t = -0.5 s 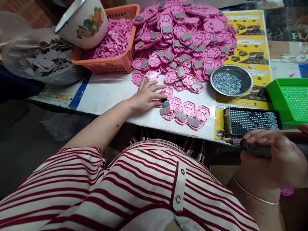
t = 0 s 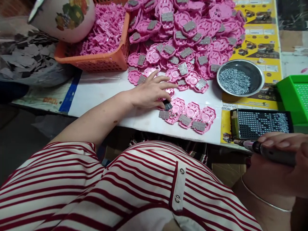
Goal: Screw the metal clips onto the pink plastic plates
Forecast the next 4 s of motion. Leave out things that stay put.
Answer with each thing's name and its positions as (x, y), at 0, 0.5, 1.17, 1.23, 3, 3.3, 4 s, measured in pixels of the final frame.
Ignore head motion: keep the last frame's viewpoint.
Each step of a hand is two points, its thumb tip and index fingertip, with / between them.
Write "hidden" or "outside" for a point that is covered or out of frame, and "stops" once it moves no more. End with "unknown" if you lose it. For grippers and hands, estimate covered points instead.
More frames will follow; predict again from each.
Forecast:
grey electric screwdriver: hidden (272, 149) hidden hidden hidden hidden outside
grey metal clip: (199, 126) (199, 126) (199, 126) (199, 126) (199, 126) (199, 126) (211, 137)
left hand: (164, 105)/(168, 102) (157, 103)/(159, 98) (163, 114)/(164, 105) (163, 118)/(164, 108) (202, 128)/(199, 125) (205, 127)/(204, 125) (215, 140)/(214, 133)

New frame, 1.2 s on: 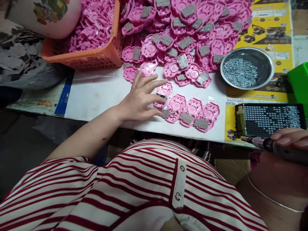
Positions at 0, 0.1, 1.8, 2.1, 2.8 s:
grey metal clip: (202, 124) (202, 124) (202, 124) (202, 124) (215, 134)
left hand: (163, 112)/(163, 102) (164, 116)/(164, 106) (205, 125)/(202, 121) (208, 125)/(207, 122) (219, 137)/(218, 130)

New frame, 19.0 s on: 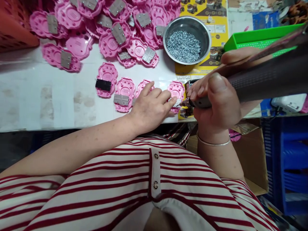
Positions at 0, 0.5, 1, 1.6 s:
grey electric screwdriver: (255, 82) (273, 78) (286, 79) (281, 72)
left hand: (174, 110)/(175, 98) (174, 110)/(176, 101) (173, 104)/(173, 99) (174, 102)/(174, 99)
right hand: (209, 77)/(222, 53) (217, 83)/(241, 52) (229, 82)/(258, 48) (214, 79)/(234, 52)

